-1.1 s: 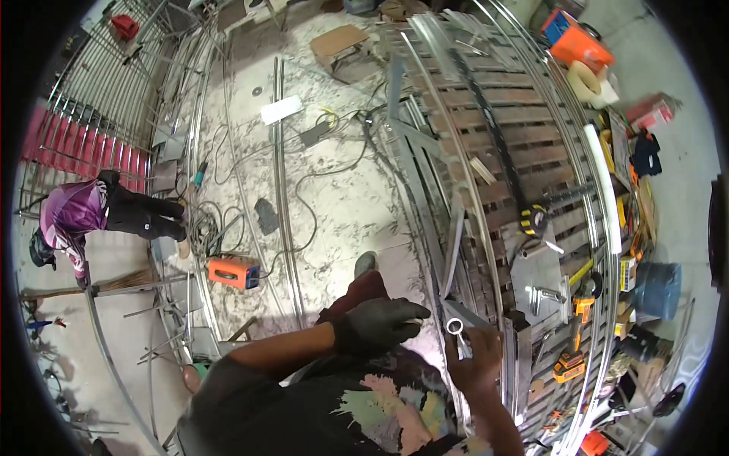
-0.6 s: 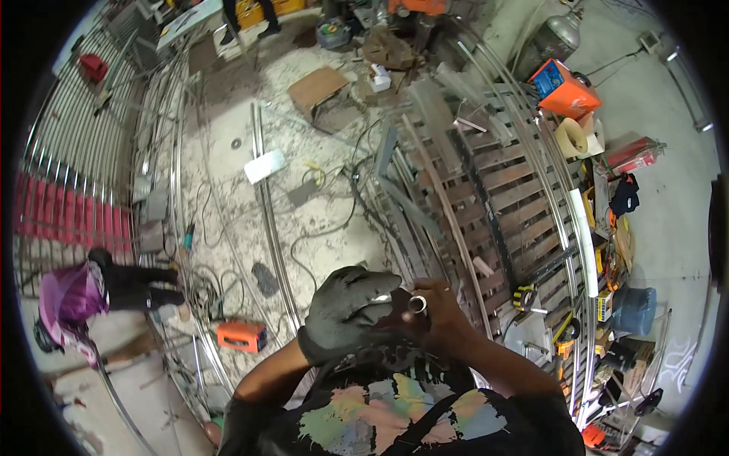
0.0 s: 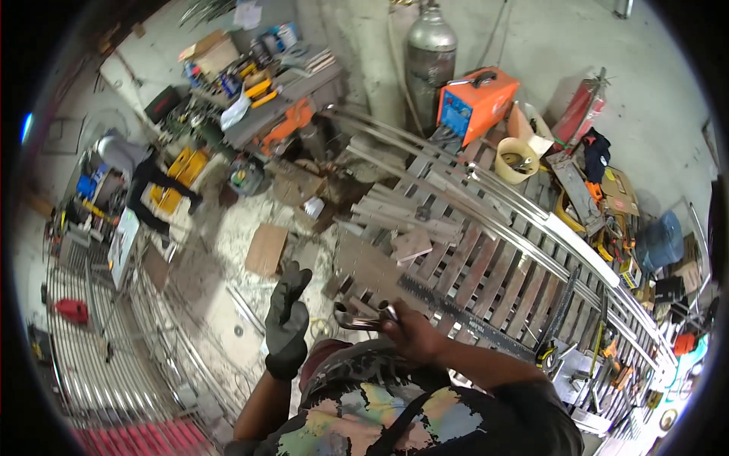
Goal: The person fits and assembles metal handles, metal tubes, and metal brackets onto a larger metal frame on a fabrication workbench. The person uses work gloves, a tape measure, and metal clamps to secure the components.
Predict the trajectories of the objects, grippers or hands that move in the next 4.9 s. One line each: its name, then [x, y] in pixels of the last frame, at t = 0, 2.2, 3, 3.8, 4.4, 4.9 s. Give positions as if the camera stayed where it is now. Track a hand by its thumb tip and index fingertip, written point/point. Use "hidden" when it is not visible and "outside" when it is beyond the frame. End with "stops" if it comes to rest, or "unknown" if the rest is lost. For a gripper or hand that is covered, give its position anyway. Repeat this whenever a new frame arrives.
bent steel tube handle: [360, 323] [215, 403] hidden [271, 410] [352, 439] outside
left hand: [308, 302]/[296, 270] [515, 23]/[519, 23] [454, 2]/[454, 0] [380, 176]/[394, 162] [387, 336]/[409, 333] [484, 410]/[498, 409]
right hand: [383, 324]/[387, 313] [212, 408]/[204, 405] [459, 406]/[460, 417] [272, 418]/[258, 416] [349, 444]/[340, 446] outside

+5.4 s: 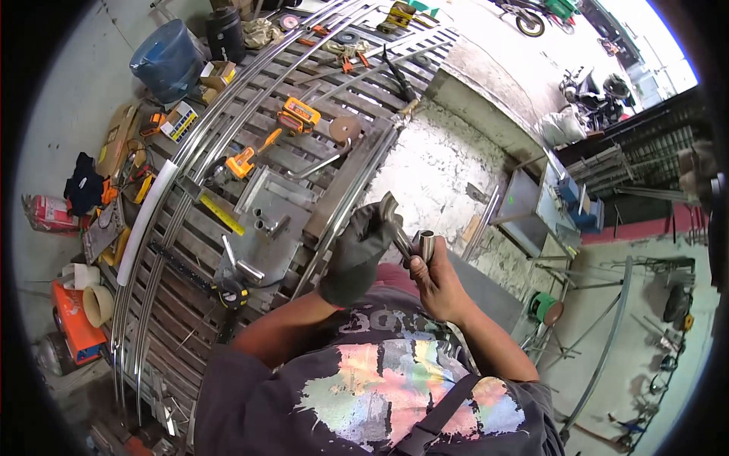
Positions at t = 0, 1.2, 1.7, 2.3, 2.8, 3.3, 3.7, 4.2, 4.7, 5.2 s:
bent steel tube handle: [399, 234] [275, 240] [200, 201] [187, 146] [151, 142] [133, 243] [127, 266] [197, 347] [195, 344] [193, 341]
short steel tube: [426, 245] [383, 134] [294, 108] [214, 133] [216, 127] [220, 121] [218, 122] [217, 116] [225, 115] [214, 118]
left hand: [387, 229]/[391, 205] [288, 237]/[257, 242] [190, 203]/[189, 198] [192, 147]/[181, 135] [145, 159]/[149, 142] [136, 249]/[134, 245] [128, 265]/[124, 260] [176, 312]/[156, 315] [176, 304]/[165, 309] [181, 308]/[154, 308]
right hand: [414, 255]/[417, 253] [381, 137]/[384, 129] [295, 108]/[293, 110] [219, 139]/[205, 119] [227, 128]/[207, 109] [234, 123]/[208, 106] [233, 124]/[208, 105] [230, 117]/[207, 97] [229, 116]/[220, 91] [223, 123]/[210, 93]

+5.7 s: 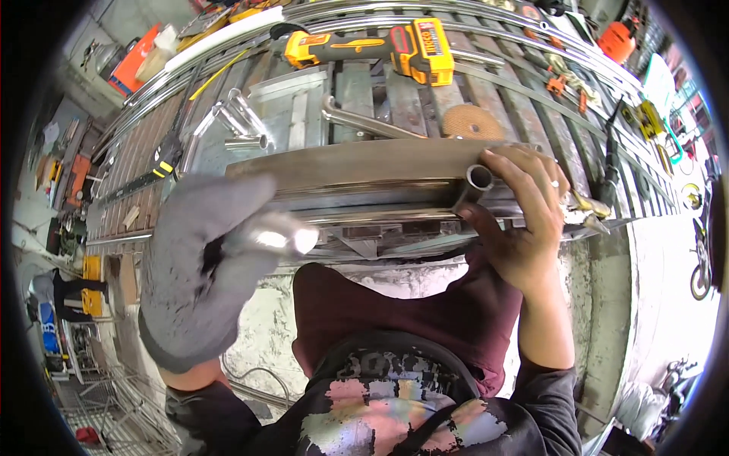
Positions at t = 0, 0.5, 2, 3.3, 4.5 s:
bent steel tube handle: [268, 237] [464, 147] [458, 157] [472, 161] [328, 157]
left hand: [260, 247]/[264, 189] [442, 149]/[480, 121] [445, 176]/[466, 143] [473, 177]/[480, 145] [485, 166]/[479, 145]
right hand: [468, 207]/[488, 157] [489, 215]/[525, 163] [451, 202]/[479, 170] [476, 189]/[475, 155] [506, 171]/[516, 145]

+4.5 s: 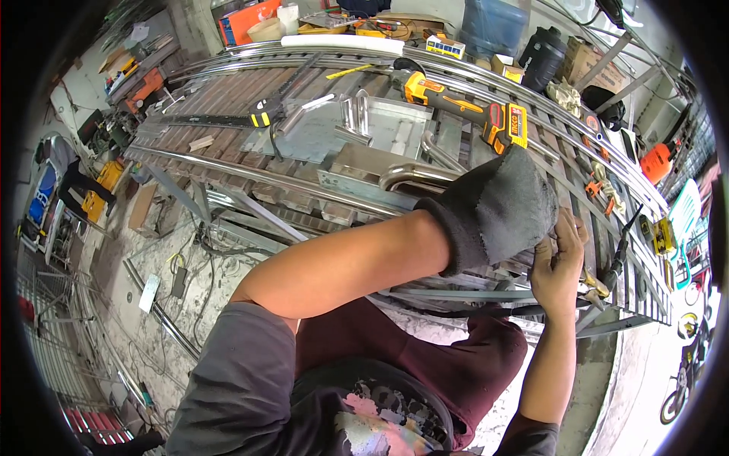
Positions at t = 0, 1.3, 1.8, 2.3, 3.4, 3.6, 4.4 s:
bent steel tube handle: [427, 176] [469, 205] [512, 207] [514, 205] [517, 203] [521, 204] [490, 198]
left hand: [530, 219]/[529, 205] [398, 191]/[407, 128] [459, 202]/[513, 178] [469, 192]/[530, 169] [473, 192]/[533, 171] [472, 199]/[527, 177] [447, 168]/[482, 120]
right hand: [539, 234]/[551, 217] [534, 233]/[546, 215] [526, 232]/[535, 217] [515, 238]/[534, 220] [521, 244]/[534, 217] [521, 234]/[544, 177] [531, 223]/[534, 202]

